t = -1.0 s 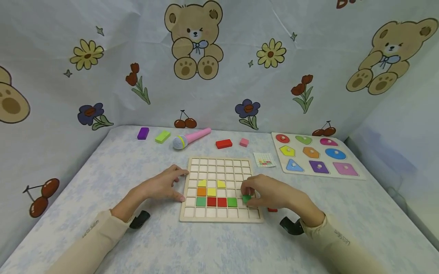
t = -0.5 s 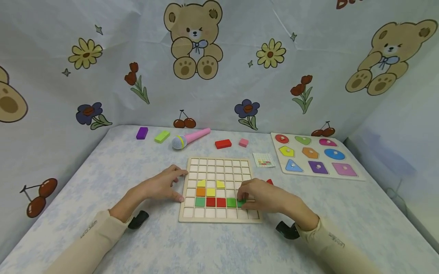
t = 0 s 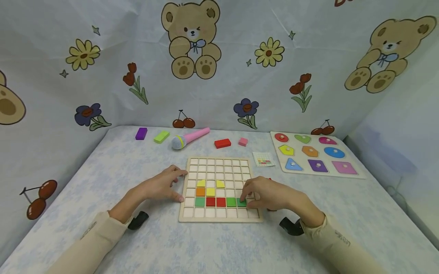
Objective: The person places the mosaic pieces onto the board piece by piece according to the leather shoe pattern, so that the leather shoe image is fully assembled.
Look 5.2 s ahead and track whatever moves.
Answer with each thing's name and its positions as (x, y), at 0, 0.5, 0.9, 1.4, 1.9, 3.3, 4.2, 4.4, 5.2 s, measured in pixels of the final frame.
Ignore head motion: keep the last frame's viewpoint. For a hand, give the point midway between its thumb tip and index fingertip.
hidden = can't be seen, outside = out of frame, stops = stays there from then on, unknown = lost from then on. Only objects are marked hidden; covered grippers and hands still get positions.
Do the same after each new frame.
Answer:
green square mosaic tile: hidden hidden (271, 189) (271, 189) (272, 190) (220, 193) stops
red square mosaic tile: (270, 206) (270, 206) (270, 206) (270, 206) (270, 206) (270, 206) (270, 206) (271, 207) (243, 194)
right hand: (246, 207) (258, 207) (274, 212) (275, 211) (277, 196) (224, 197) (264, 207) (271, 210) (247, 198)

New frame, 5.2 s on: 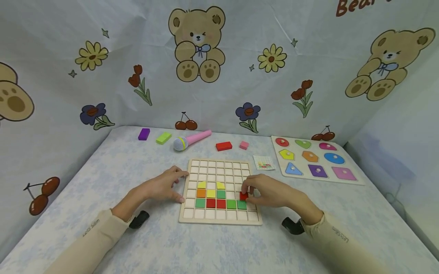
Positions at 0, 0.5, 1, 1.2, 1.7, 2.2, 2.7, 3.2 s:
red square mosaic tile: (244, 196) (230, 195) stops
red quarter-circle mosaic tile: (269, 185) (269, 185) (269, 185) (269, 185) (268, 184) (266, 185) (241, 191) (239, 195)
right hand: (247, 200) (233, 198) (258, 189) (266, 187) (267, 188) (267, 189) (245, 194) (242, 201)

